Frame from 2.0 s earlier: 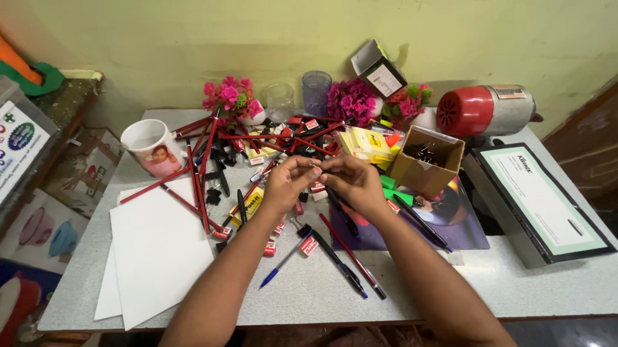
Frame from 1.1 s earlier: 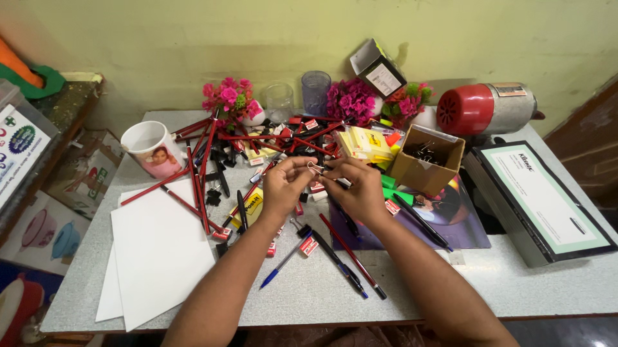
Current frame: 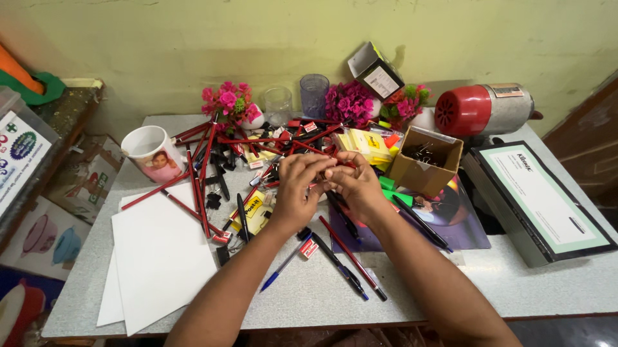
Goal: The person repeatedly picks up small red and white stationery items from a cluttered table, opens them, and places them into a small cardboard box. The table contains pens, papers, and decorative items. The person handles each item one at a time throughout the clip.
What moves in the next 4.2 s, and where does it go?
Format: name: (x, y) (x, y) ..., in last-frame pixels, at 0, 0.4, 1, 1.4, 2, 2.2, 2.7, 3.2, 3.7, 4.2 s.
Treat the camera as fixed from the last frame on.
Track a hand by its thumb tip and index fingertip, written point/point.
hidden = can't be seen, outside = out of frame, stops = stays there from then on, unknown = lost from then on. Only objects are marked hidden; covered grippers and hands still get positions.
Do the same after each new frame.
black binder clip: hidden hidden hidden hidden hidden hidden hidden (306, 192) (319, 173) (329, 168)
left hand: (328, 183)/(333, 158) (324, 177)/(311, 161) (335, 175)/(329, 164) (426, 147)/(426, 141) (430, 134)/(431, 133) (430, 147)/(446, 146) (304, 171)/(315, 165) (301, 207)/(310, 193) (316, 180)/(317, 168) (330, 180)/(323, 148)
right hand: (333, 173)/(339, 155) (324, 180)/(322, 162) (416, 138)/(420, 125) (456, 147)/(457, 131) (456, 147)/(456, 134) (455, 147)/(456, 136) (410, 163)/(407, 149) (325, 195)/(318, 187) (332, 174)/(329, 166) (337, 177)/(332, 171)

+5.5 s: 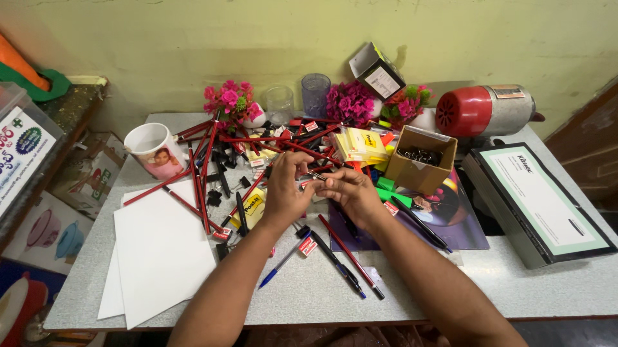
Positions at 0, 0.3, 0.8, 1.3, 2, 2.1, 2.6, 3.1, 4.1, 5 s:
black binder clip: (315, 176) (315, 176) (329, 173) (323, 171) hidden hidden hidden hidden hidden hidden
black binder clip: (302, 231) (302, 231) (302, 231) (302, 231) (302, 231) (302, 231) (302, 231) (312, 216) (329, 188) (327, 183)
left hand: (322, 181)/(310, 158) (317, 177)/(308, 163) (335, 185)/(326, 161) (324, 177)/(318, 162) (317, 165)/(317, 152) (312, 162)/(314, 151) (279, 168)/(276, 165) (280, 165)/(277, 162) (308, 184)/(315, 178) (338, 197)/(334, 171)
right hand: (331, 180)/(327, 179) (333, 178)/(328, 175) (339, 172)/(338, 159) (326, 182)/(327, 163) (423, 139)/(426, 140) (419, 141)/(423, 149) (361, 171)/(361, 171) (309, 221)/(305, 215) (338, 178)/(333, 180) (338, 178)/(340, 174)

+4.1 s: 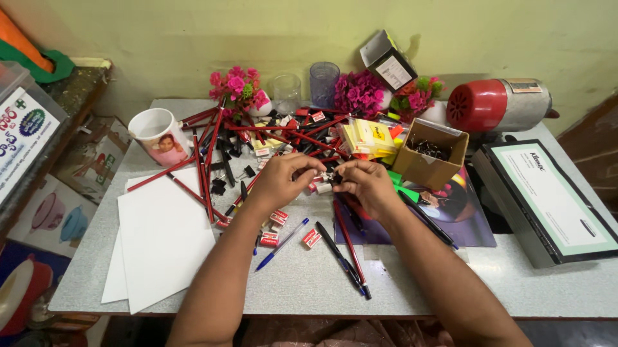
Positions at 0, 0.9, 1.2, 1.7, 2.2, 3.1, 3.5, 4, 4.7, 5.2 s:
black binder clip: (335, 178) (333, 173) (336, 164) hidden hidden hidden hidden hidden hidden hidden
black binder clip: hidden hidden hidden hidden hidden hidden (298, 163) (336, 169) (333, 175) (340, 165)
left hand: (315, 174)/(321, 167) (344, 187)/(342, 161) (339, 172)/(336, 159) (412, 145)/(406, 137) (368, 134)/(365, 131) (297, 183)/(295, 172) (312, 161)/(307, 150) (331, 163)/(331, 151) (328, 173)/(327, 167) (341, 177)/(342, 153)
right hand: (345, 169)/(340, 170) (345, 168)/(347, 165) (347, 162)/(350, 155) (461, 141)/(466, 128) (448, 132)/(442, 126) (331, 199)/(320, 184) (334, 191)/(330, 179) (350, 167)/(341, 162) (343, 176)/(338, 171) (348, 173)/(345, 163)

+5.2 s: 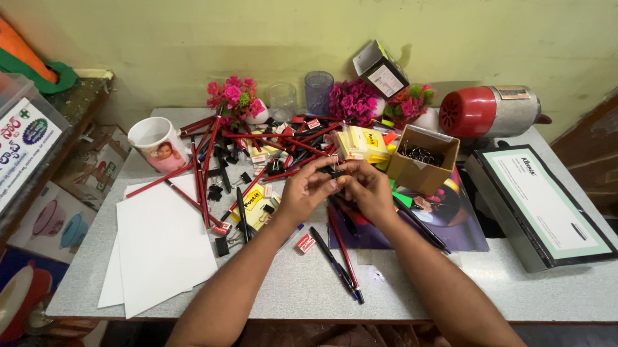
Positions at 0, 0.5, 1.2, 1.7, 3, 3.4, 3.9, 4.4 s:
black binder clip: hidden hidden hidden hidden hidden hidden (312, 193) (328, 174)
left hand: (334, 184)/(335, 160) (329, 178)/(333, 171) (283, 163)/(290, 155) (286, 196)/(293, 188) (297, 201)/(289, 187) (297, 199)/(294, 190) (308, 199)/(307, 189) (328, 181)/(328, 171)
right hand: (342, 179)/(338, 170) (343, 181)/(337, 172) (421, 148)/(429, 135) (338, 186)/(335, 176) (327, 202)/(319, 190) (317, 212)/(309, 191) (324, 202)/(319, 181) (336, 185)/(334, 167)

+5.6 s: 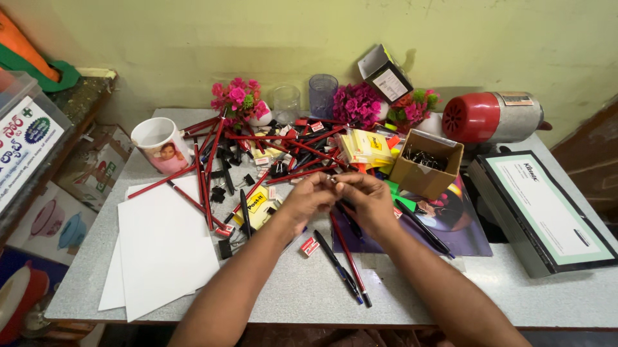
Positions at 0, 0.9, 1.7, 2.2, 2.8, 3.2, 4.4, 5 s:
left hand: (337, 193)/(332, 185) (334, 181)/(331, 169) (345, 189)/(343, 165) (340, 186)/(336, 174) (341, 183)/(333, 163) (287, 161)/(292, 156) (324, 177)/(326, 182) (319, 174)/(326, 172)
right hand: (342, 186)/(339, 179) (349, 180)/(348, 175) (353, 179)/(354, 166) (352, 179)/(357, 164) (355, 179)/(355, 169) (415, 154)/(418, 146) (330, 201)/(330, 177) (338, 194)/(339, 183)

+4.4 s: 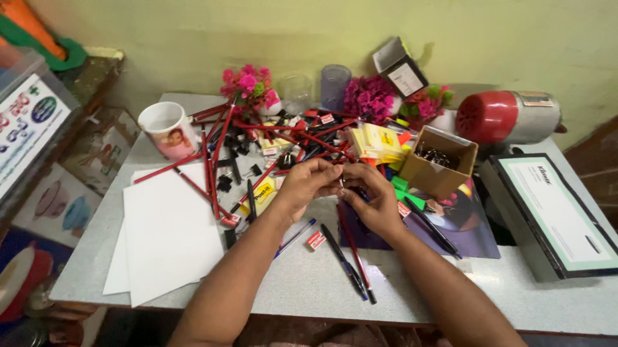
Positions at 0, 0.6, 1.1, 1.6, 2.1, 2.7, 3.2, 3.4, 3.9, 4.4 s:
left hand: (336, 168)/(337, 173) (330, 165)/(337, 163) (334, 176)/(339, 170) (332, 176)/(337, 173) (351, 181)/(339, 172) (354, 186)/(358, 172) (311, 152)/(313, 143) (294, 157)/(302, 143) (281, 167)/(283, 148) (304, 185)/(301, 161)
right hand: (341, 192)/(342, 169) (349, 186)/(350, 175) (348, 190)/(350, 181) (347, 191)/(349, 180) (359, 174)/(362, 164) (354, 180)/(355, 165) (437, 146)/(444, 141) (391, 162)/(391, 155) (343, 192)/(347, 162) (342, 194)/(344, 166)

